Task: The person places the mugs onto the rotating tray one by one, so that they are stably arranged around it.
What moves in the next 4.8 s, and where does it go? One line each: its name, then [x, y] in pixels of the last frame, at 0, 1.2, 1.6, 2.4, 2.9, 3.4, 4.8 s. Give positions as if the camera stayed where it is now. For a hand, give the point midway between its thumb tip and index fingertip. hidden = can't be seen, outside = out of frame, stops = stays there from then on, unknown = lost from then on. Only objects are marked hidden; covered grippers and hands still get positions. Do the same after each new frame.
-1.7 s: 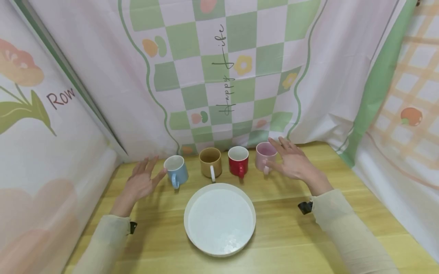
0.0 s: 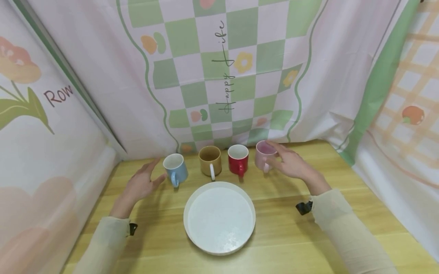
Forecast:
left hand: [172, 165] [175, 174] [176, 178] [180, 185] [182, 189] [184, 192] [190, 199]
right hand: [276, 149] [271, 154] [270, 154] [269, 155] [268, 156] [267, 157] [262, 160]

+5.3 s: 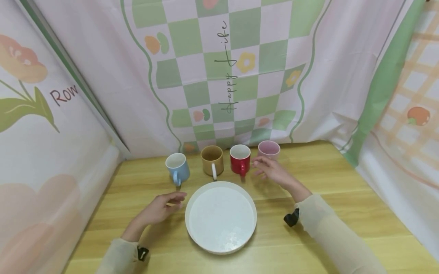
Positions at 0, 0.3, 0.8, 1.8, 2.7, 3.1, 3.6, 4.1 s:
right hand: [262, 161] [260, 162] [259, 163] [256, 165] stops

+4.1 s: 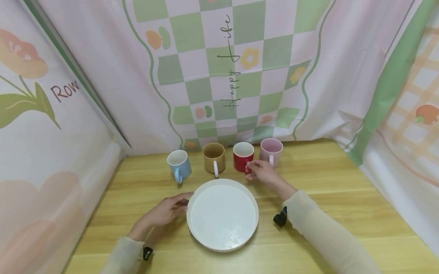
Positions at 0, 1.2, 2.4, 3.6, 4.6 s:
red mug with white interior: [244, 157] [242, 159] [234, 166] [218, 178] [208, 187]
right hand: [256, 166] [259, 168] [254, 176] [241, 188] [232, 195]

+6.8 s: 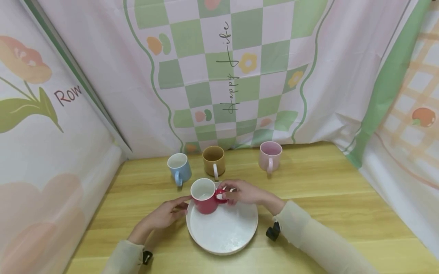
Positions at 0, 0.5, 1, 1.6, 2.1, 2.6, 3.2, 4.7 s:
red mug with white interior: [204, 196] [203, 196] [204, 195] [197, 204] stops
right hand: [229, 194] [228, 191] [228, 188] [231, 183] [241, 176] [250, 170] [256, 168] [282, 159]

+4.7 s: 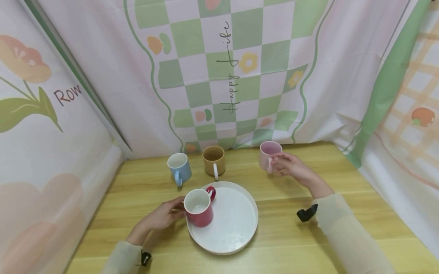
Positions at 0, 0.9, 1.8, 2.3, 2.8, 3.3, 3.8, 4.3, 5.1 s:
pink mug: [270, 155] [270, 155] [270, 155] [272, 155] [271, 155] [266, 157] [261, 157] [258, 159] [249, 164]
right hand: [282, 158] [284, 162] [279, 164] [282, 163] [282, 164] [280, 164] [279, 164] [275, 167] [269, 173]

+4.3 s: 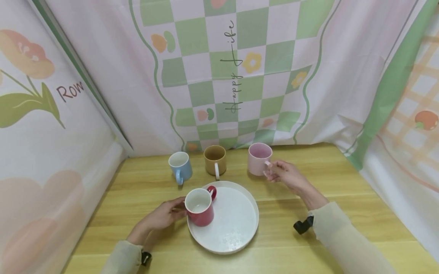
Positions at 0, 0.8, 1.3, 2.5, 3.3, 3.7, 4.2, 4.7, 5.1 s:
pink mug: [260, 159] [251, 164] [247, 167] [236, 179] [230, 186] [227, 188] [224, 188] stops
right hand: [277, 168] [271, 174] [268, 178] [260, 189] [255, 195] [252, 197] [248, 196] [244, 198] [243, 194]

